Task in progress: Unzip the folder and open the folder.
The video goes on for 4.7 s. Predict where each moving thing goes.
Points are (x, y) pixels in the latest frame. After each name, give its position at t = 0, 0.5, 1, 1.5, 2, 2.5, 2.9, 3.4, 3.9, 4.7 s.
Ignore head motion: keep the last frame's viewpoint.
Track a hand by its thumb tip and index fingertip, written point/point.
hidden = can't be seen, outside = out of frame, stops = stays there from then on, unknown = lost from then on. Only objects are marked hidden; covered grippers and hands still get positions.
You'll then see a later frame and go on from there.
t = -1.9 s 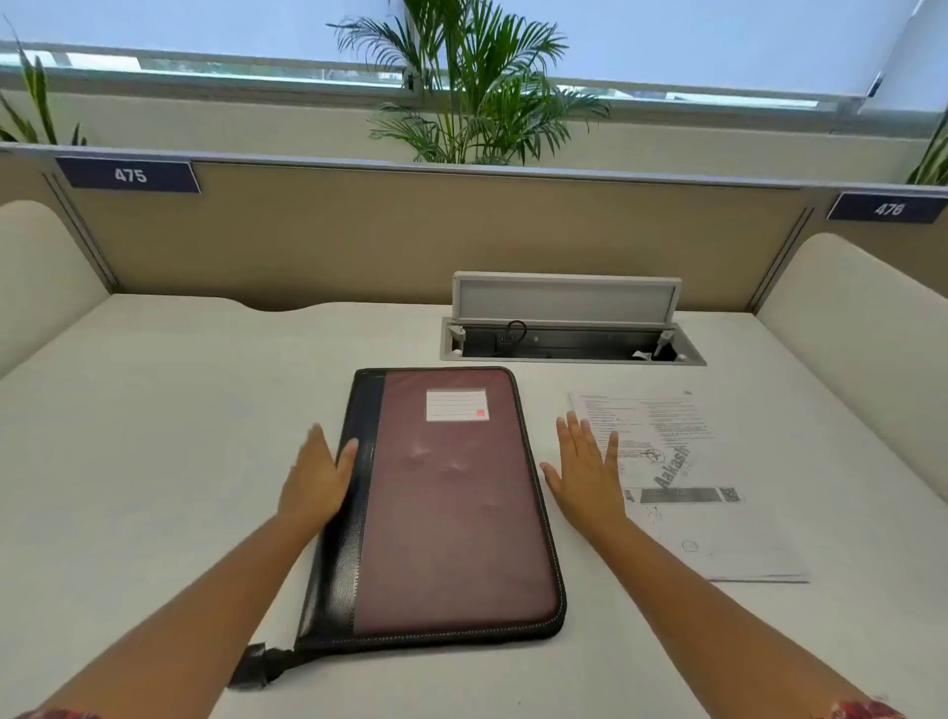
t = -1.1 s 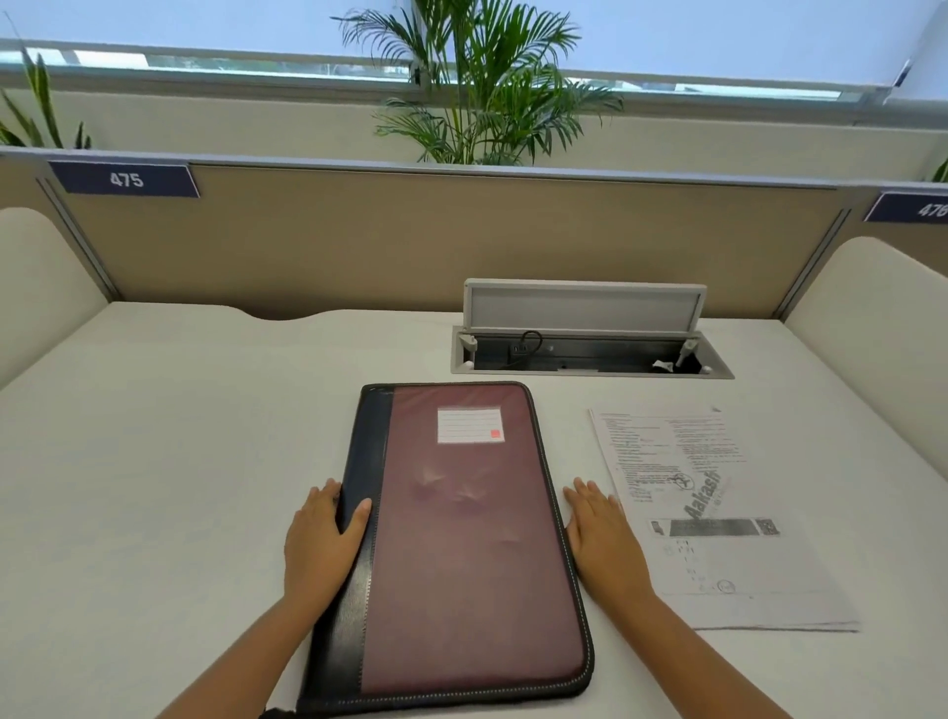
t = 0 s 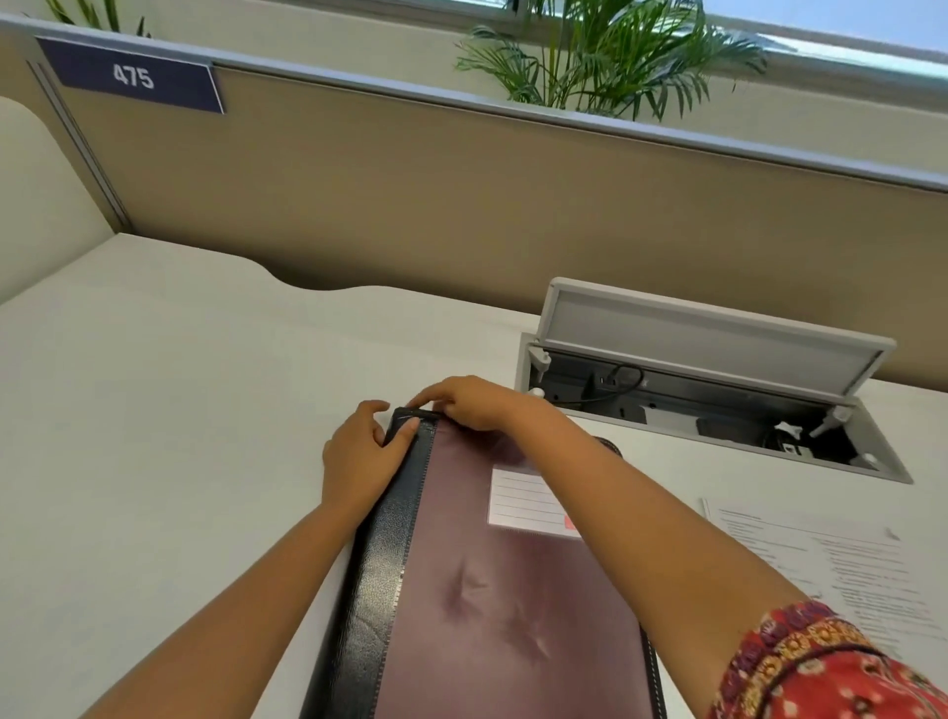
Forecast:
maroon and black zip folder: (486, 586) (487, 588) (490, 593) (493, 592) (488, 595) (491, 590) (490, 589) (502, 580) (502, 586) (497, 611)
left hand: (411, 416)/(388, 404) (410, 421)/(394, 413) (417, 419)/(408, 402) (427, 418)/(405, 407) (420, 417)/(404, 404) (417, 413)/(405, 414) (413, 413)/(399, 412) (410, 414)/(396, 414) stops
right hand: (442, 405)/(412, 408) (411, 400)/(386, 405) (419, 409)/(408, 406) (438, 402)/(430, 405) (488, 406)/(483, 408) (461, 397)/(452, 395) (501, 403)/(478, 398) (616, 426)/(603, 415) (614, 436)/(602, 431) (626, 472)/(620, 459)

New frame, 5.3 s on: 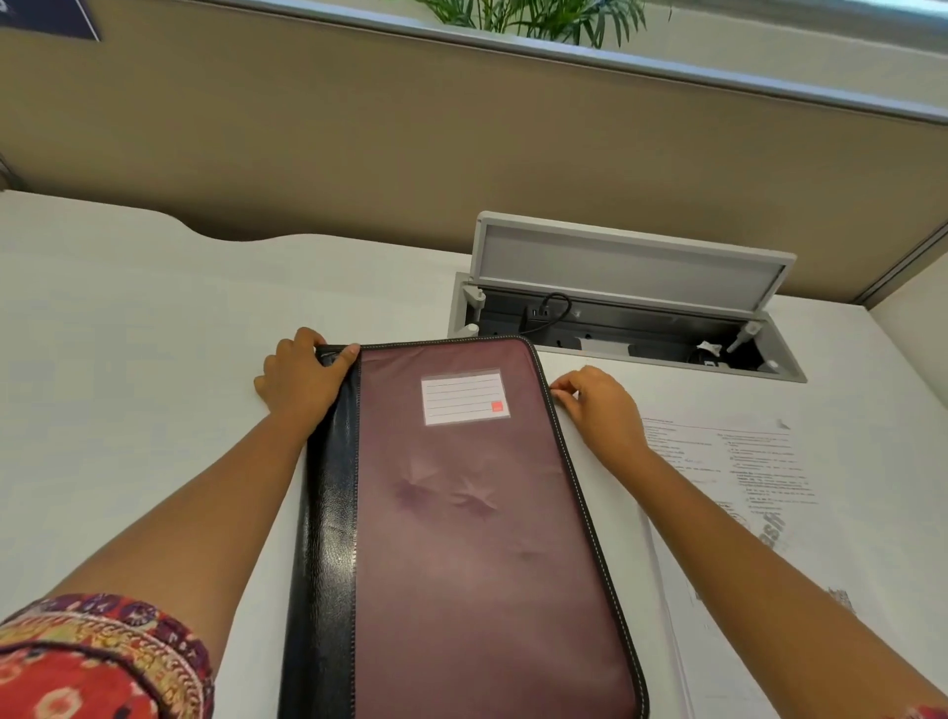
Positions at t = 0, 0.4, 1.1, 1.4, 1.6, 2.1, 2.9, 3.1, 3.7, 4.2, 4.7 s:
maroon and black zip folder: (452, 511) (440, 522) (441, 525) (445, 525) (444, 525) (448, 534) (446, 562) (448, 570) (447, 579) (451, 592) (450, 601)
left hand: (354, 344)/(318, 347) (359, 346)/(325, 346) (598, 555)/(583, 529) (606, 547)/(587, 524) (602, 548)/(581, 527) (598, 536)/(584, 512) outside/(445, 616) outside/(444, 611) outside/(449, 602) outside/(450, 601) outside/(434, 603)
right hand: (554, 388)/(554, 386) (562, 408)/(562, 408) (565, 405)/(558, 401) (572, 409)/(565, 405) (582, 450)/(572, 446) (613, 586)/(598, 577) (623, 607)/(605, 599) (630, 640)/(611, 631) outside outside outside

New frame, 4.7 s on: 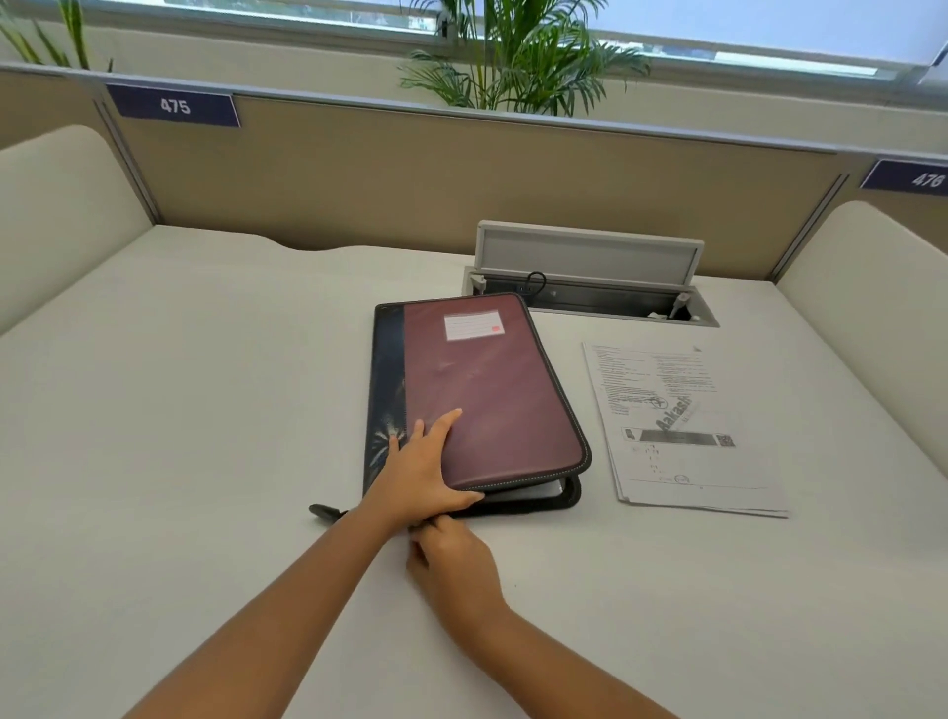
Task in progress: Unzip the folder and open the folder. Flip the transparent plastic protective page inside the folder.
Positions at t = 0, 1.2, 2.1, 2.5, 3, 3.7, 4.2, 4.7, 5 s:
maroon and black zip folder: (468, 400) (455, 409) (407, 413) stops
left hand: (483, 494)/(459, 407) (383, 458)/(347, 405) (304, 492)/(301, 559) (400, 446)/(387, 424) (391, 439)/(386, 426) (288, 412)/(297, 417) (246, 422)/(231, 408) (400, 432)/(403, 425) (397, 400)/(399, 414)
right hand: (418, 564)/(419, 556) (496, 477)/(504, 438) (526, 498)/(535, 454) (510, 493)/(551, 451) (463, 467)/(507, 430) (447, 457)/(444, 431) (494, 493)/(522, 452) (470, 478)/(502, 431) (387, 510)/(383, 454)

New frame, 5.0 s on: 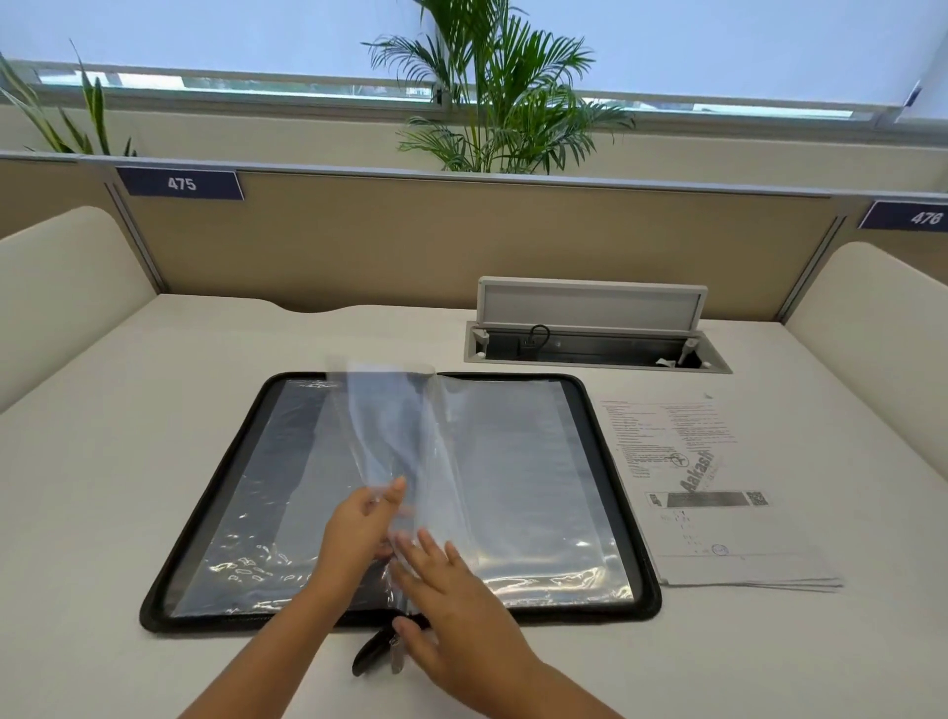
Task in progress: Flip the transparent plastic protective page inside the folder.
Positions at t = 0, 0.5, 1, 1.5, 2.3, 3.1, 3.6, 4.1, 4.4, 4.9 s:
left hand: (400, 479)/(403, 493) (312, 493)/(317, 509) (260, 508)/(264, 512) (258, 507)/(261, 510) (260, 505)/(264, 507) (261, 482)/(264, 491) (227, 468)/(231, 488) (401, 524)/(390, 478) (452, 575)/(444, 512) (458, 567)/(444, 503)
right hand: (392, 612)/(386, 544) (473, 567)/(474, 522) (504, 585)/(523, 535) (503, 587)/(524, 534) (502, 578)/(522, 528) (413, 579)/(410, 520) (407, 586)/(394, 524) (480, 583)/(471, 538) (532, 583)/(524, 539) (572, 590)/(552, 555)

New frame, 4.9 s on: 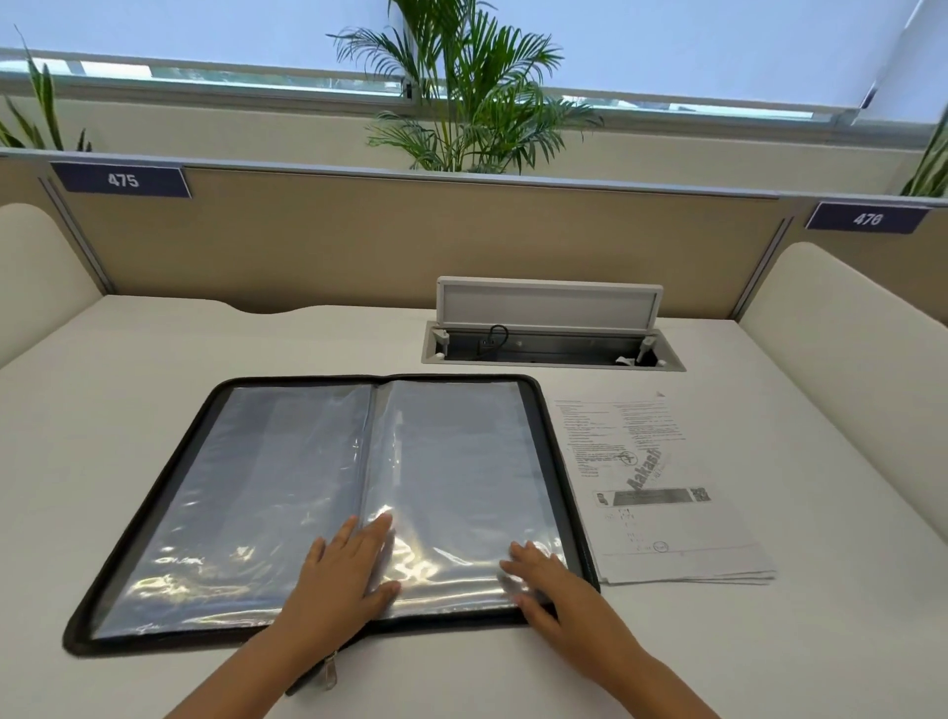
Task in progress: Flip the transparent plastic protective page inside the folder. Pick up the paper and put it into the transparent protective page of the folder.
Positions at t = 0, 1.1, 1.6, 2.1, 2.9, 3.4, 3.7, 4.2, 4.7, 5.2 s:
stack of printed papers: (649, 480) (642, 482) (640, 481) (652, 476) (710, 412) (710, 430) (716, 429) (730, 420) (710, 419) (691, 409)
left hand: (400, 573)/(389, 508) (599, 582)/(587, 528) (598, 581)/(588, 529) (584, 550)/(586, 521) (632, 422)/(640, 417) (630, 418)/(638, 425) (630, 424)/(636, 426) (633, 420)/(649, 431) (622, 424)/(636, 437) (537, 416)/(544, 411)
right hand: (511, 593)/(493, 558) (720, 498)/(742, 521) (711, 475)/(721, 502) (758, 537)/(730, 524) (774, 492)/(780, 467) (784, 483)/(777, 458) (790, 480)/(791, 457) (798, 477)/(795, 450) (792, 473)/(780, 470) (763, 464)/(752, 466)

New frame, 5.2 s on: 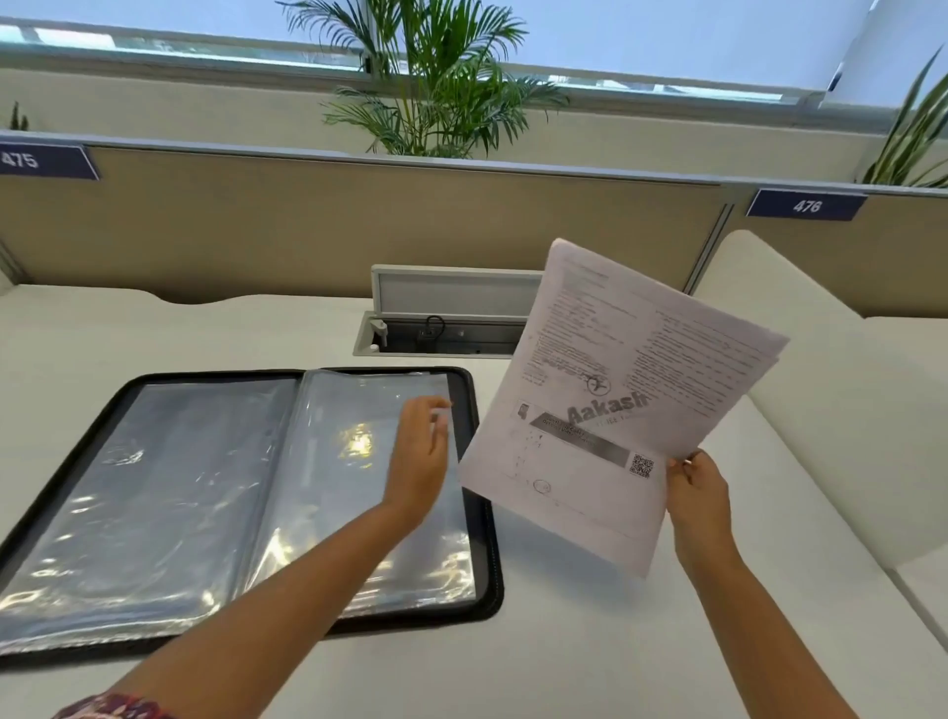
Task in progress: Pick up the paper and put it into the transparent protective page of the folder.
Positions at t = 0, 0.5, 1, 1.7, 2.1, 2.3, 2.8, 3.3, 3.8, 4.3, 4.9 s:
maroon and black zip folder: (270, 497) (275, 497) (322, 543) (320, 553) stops
stack of printed papers: (607, 403) (560, 434) (552, 415) (550, 394) (534, 360) (530, 342) (511, 311) (511, 307) (469, 280) (446, 299) (448, 311)
left hand: (441, 413)/(450, 408) (366, 493)/(351, 455) (411, 538)/(399, 494) (373, 425)/(373, 395) (378, 414)/(372, 412) (376, 407)/(374, 408) (351, 436)/(359, 426) (408, 412)/(411, 411) (419, 439)/(428, 433) (422, 417)/(430, 412) (394, 369)/(375, 348)
right hand: (670, 459)/(657, 461) (623, 488)/(613, 471) (610, 469)/(600, 452) (597, 448)/(583, 433) (573, 413)/(564, 398) (565, 399)/(556, 384) (532, 367)/(530, 351) (532, 365)/(530, 352) (500, 337)/(494, 328) (499, 339)/(493, 335) (497, 344)/(490, 341)

